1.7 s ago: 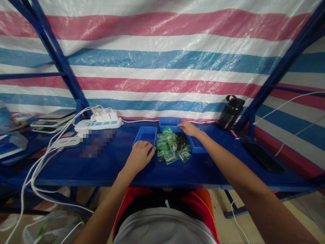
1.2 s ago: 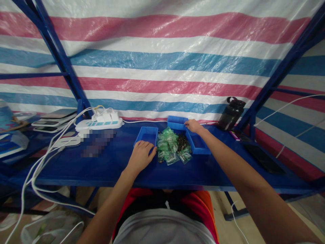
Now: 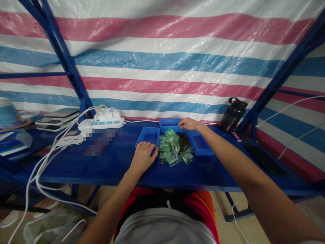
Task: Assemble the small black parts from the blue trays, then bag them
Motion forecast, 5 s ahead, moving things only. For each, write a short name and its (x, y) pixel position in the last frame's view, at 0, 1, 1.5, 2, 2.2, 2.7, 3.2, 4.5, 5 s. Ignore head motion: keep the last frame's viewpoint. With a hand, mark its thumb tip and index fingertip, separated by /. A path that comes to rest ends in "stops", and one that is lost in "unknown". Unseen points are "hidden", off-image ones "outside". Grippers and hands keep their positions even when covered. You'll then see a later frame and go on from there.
left hand: (157, 149)/(156, 150) (159, 149)/(159, 150) (161, 151)/(160, 149) (161, 151)/(160, 150) (160, 150)/(160, 150) (160, 151)/(159, 150) (160, 151)/(160, 150) (160, 150)/(159, 150) (166, 167)/(168, 166)
right hand: (182, 127)/(178, 127) (190, 138)/(190, 134) (188, 135)/(188, 126) (189, 128)/(189, 123) (187, 130)/(185, 126) (188, 131)/(186, 125) unknown

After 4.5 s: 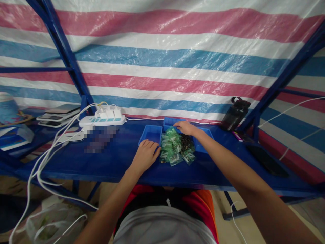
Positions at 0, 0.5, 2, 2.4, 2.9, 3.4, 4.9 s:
small green plastic bag: (175, 159) (175, 159) (176, 160) (175, 160) (175, 159) (175, 160) (174, 166)
left hand: (161, 149)/(160, 148) (167, 166)/(169, 164) (171, 164)/(174, 164) (171, 163)/(172, 166) (172, 163)/(173, 165) (172, 163)/(173, 166) (174, 170)/(170, 176)
right hand: (177, 127)/(172, 127) (194, 158)/(192, 152) (182, 162)/(178, 160) (180, 165)/(178, 160) (180, 163)/(179, 161) (180, 164)/(179, 161) (178, 170)/(175, 168)

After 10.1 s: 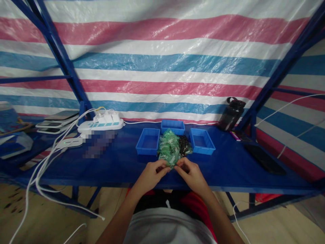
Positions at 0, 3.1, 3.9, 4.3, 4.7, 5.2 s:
left hand: (170, 168)/(169, 172) (170, 165)/(169, 166) (170, 164)/(170, 164) (172, 167)/(173, 169) (169, 163)/(170, 158) (168, 162)/(169, 162)

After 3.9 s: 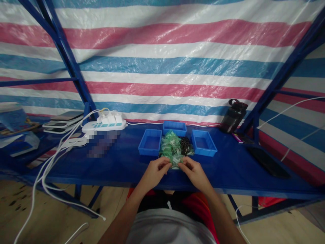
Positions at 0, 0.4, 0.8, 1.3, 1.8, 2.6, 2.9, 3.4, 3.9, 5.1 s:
left hand: (172, 165)/(172, 165) (174, 168)/(175, 170) (171, 164)/(172, 159) (170, 162)/(171, 163) (171, 165)/(170, 156) (170, 164)/(172, 158) (172, 166)/(172, 164) (172, 165)/(171, 167) (170, 163)/(170, 168) (173, 167)/(173, 160)

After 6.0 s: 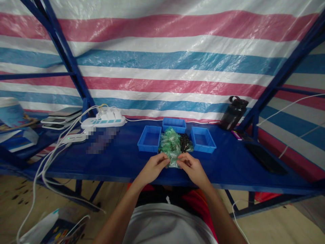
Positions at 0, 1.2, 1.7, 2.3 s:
left hand: (170, 160)/(169, 166) (170, 159)/(169, 158) (170, 161)/(170, 164) (172, 162)/(170, 164)

